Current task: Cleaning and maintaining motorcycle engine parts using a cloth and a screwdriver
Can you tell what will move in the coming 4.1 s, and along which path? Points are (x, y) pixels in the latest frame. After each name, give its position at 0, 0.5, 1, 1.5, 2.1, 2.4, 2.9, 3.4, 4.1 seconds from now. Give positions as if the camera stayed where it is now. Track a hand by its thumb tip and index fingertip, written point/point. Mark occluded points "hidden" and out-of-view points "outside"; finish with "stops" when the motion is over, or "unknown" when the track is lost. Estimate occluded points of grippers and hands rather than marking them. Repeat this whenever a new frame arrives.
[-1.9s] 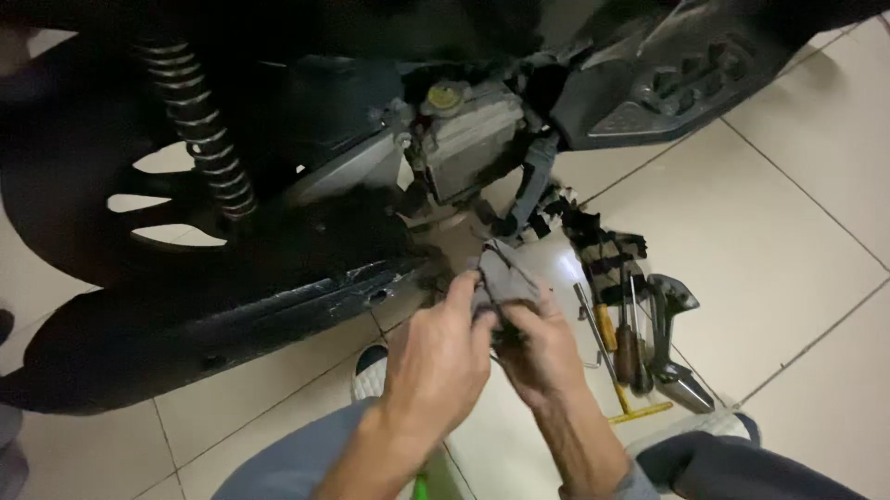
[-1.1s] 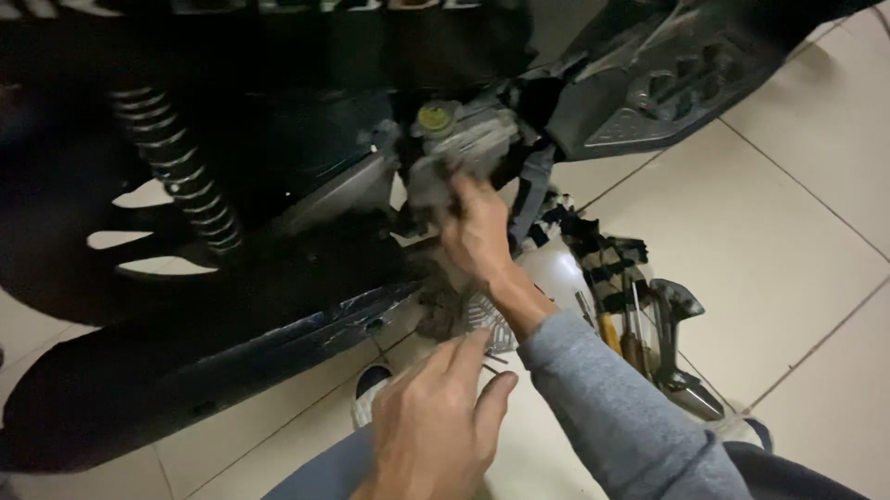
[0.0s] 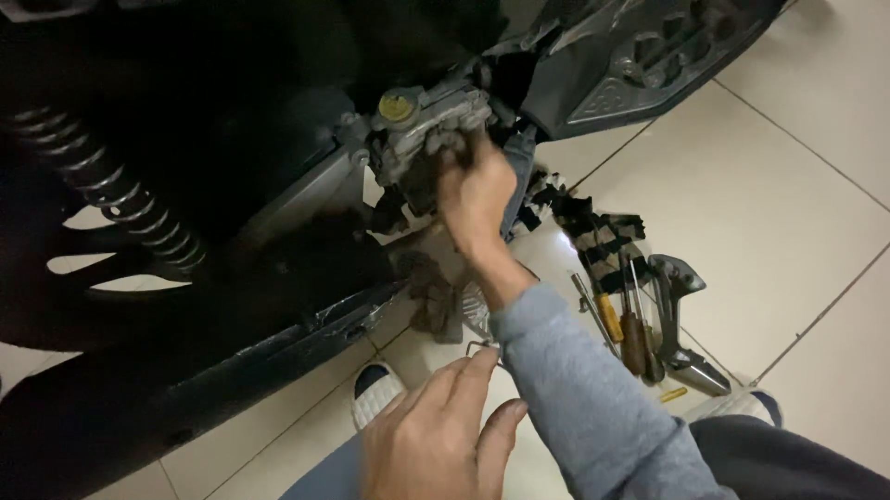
grey cleaning cloth: (439, 156) (451, 156) (444, 153) (458, 166) (488, 137) (413, 182) (447, 118) (460, 95) (382, 127)
left hand: (521, 406)/(495, 349) (516, 416)/(492, 354) (529, 422)/(497, 363) (534, 428)/(508, 368) (543, 446)/(516, 374) (559, 442)/(531, 372) (555, 448)/(525, 377) (562, 444)/(527, 377) (554, 441)/(527, 379)
right hand: (452, 160)/(461, 136) (459, 158)/(476, 137) (458, 159)/(464, 128) (474, 186)/(489, 146) (484, 158)/(511, 116) (408, 190)/(413, 177) (455, 142)/(453, 107) (472, 133)/(473, 82) (355, 181)/(360, 185)

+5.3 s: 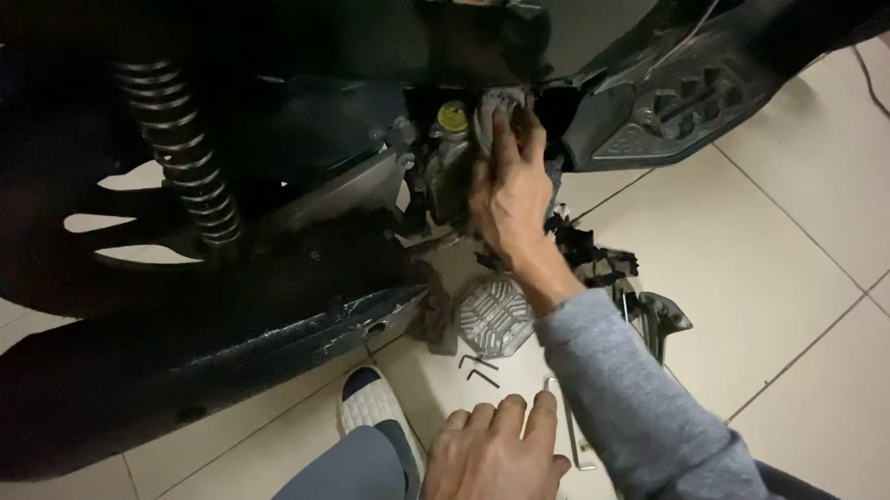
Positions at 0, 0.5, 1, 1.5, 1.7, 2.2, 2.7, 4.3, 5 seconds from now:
grey cleaning cloth: (496, 114) (501, 107) (512, 113) (446, 175) (435, 180) (444, 200) (452, 243) (489, 238) (493, 217)
left hand: (562, 468)/(545, 397) (553, 469)/(540, 400) (562, 473)/(548, 395) (556, 429)/(555, 400) (566, 435)/(557, 397) (569, 448)/(570, 399) (573, 474)/(548, 411) (547, 476)/(542, 411) (536, 483)/(537, 413)
right hand: (484, 157)/(497, 109) (506, 137)/(509, 82) (536, 139)/(527, 131) (461, 200)/(453, 156) (448, 224)/(429, 164) (461, 191)/(464, 151) (463, 228)/(465, 226) (515, 152)/(531, 117) (511, 158)/(535, 111)

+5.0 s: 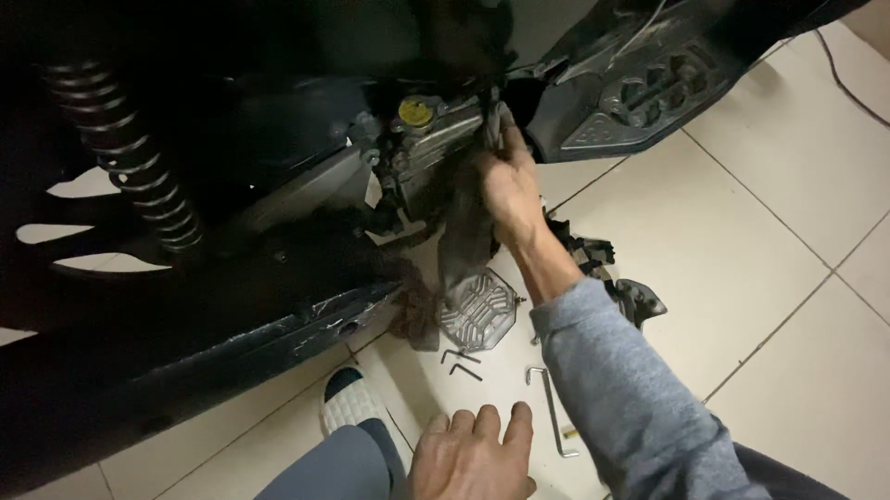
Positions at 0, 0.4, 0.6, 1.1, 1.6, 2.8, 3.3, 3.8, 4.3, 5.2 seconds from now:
grey cleaning cloth: (466, 215) (483, 222) (482, 225) (484, 225) (485, 224) (462, 210) (439, 242) (452, 244) (449, 245) (458, 227)
left hand: (519, 477)/(517, 408) (527, 441)/(525, 407) (525, 442)/(529, 405) (534, 450)/(532, 407) (535, 454)/(536, 405) (555, 473)/(551, 422) (557, 454)/(556, 416) (571, 458)/(557, 407) (553, 452)/(556, 425) (552, 474)/(549, 426)
right hand: (480, 155)/(503, 108) (502, 137)/(489, 104) (497, 139)/(490, 106) (509, 145)/(509, 144) (511, 138)/(495, 106) (469, 199)/(444, 165) (436, 218)/(431, 187) (461, 187)/(438, 156) (449, 189)/(429, 145) (467, 190)/(464, 119)

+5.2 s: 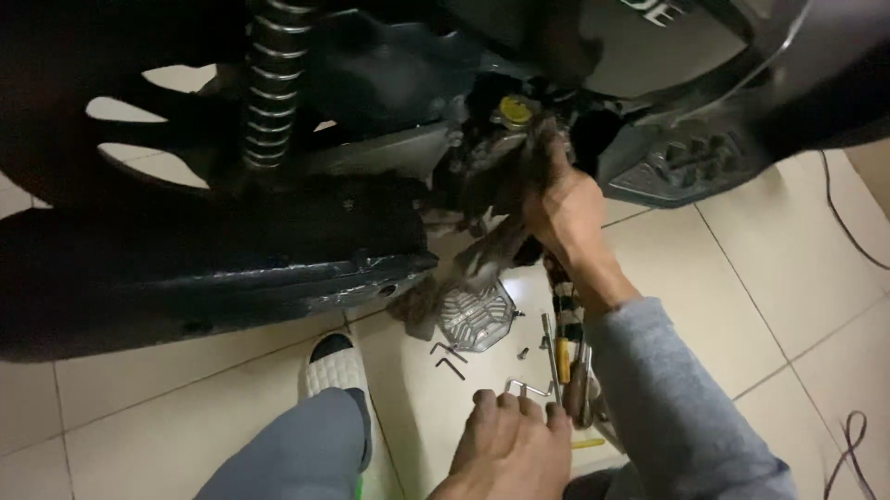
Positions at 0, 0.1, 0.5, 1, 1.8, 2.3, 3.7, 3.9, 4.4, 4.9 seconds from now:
grey cleaning cloth: (508, 219) (510, 207) (499, 211) (509, 168) (536, 216) (547, 264) (520, 277) (518, 276) (524, 282) (517, 274)
left hand: (556, 457)/(553, 418) (555, 466)/(545, 410) (534, 443)/(538, 405) (518, 468)/(526, 401) (518, 462)/(535, 394) (518, 328)/(506, 271) (506, 289)/(499, 275) (500, 287)/(494, 278) (500, 305)/(483, 294) (528, 274)/(504, 272)
right hand: (529, 188)/(545, 124) (524, 196)/(547, 127) (534, 174)/(548, 148) (526, 208)/(522, 192) (556, 219)/(544, 185) (585, 272)/(560, 247) (547, 247)/(546, 256) (533, 248)/(535, 250) (552, 253)/(548, 248) (503, 257)/(502, 253)

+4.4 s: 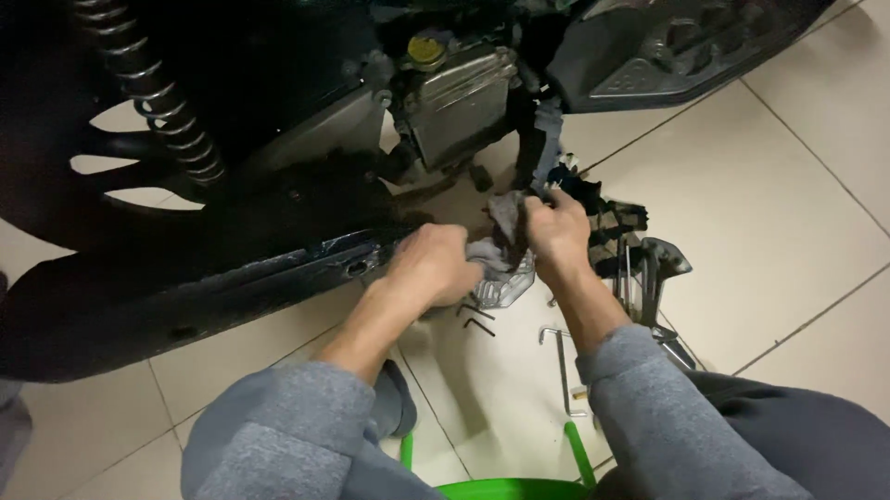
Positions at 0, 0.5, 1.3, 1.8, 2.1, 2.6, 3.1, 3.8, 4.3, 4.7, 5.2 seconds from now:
grey cleaning cloth: (501, 236) (480, 231) (416, 208) (405, 169) (386, 171) (409, 165) (385, 153) (417, 229) (416, 220) (422, 201) (410, 195)
left hand: (468, 267)/(459, 258) (470, 231)/(460, 232) (395, 238)/(387, 230) (416, 259)/(394, 235) (429, 267)/(406, 245) (429, 269)/(407, 253) (430, 281)/(416, 250) (422, 316)/(436, 267) (432, 308)/(444, 259) (461, 317)/(461, 274) (453, 320)/(438, 245)
right hand: (525, 198)/(530, 193) (466, 216)/(474, 211) (421, 203)/(422, 202) (430, 152)/(442, 153) (390, 146)/(421, 145) (448, 152)/(451, 155) (392, 144)/(409, 135) (429, 171)/(432, 165) (440, 150)/(453, 154) (440, 156)/(432, 106) (443, 180)/(453, 180)

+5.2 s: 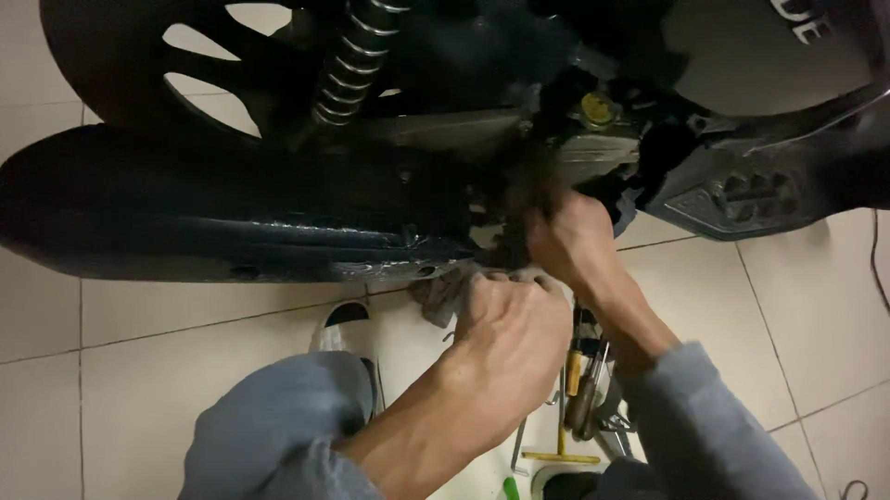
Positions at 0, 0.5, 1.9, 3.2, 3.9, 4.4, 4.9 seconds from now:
grey cleaning cloth: (517, 222) (591, 222) (566, 154) (521, 196) (504, 196) (501, 199) (514, 196)
left hand: (527, 358)/(539, 283) (563, 284)/(563, 257) (578, 110)/(570, 83) (544, 161)/(546, 125) (540, 163)/(527, 127) (540, 164)/(537, 137) (525, 162)/(538, 129)
right hand: (546, 220)/(550, 223) (621, 254)/(614, 226) (782, 465)/(742, 416) (708, 472)/(696, 405) (680, 457)/(670, 395) (669, 447)/(657, 393) (658, 440)/(664, 395)

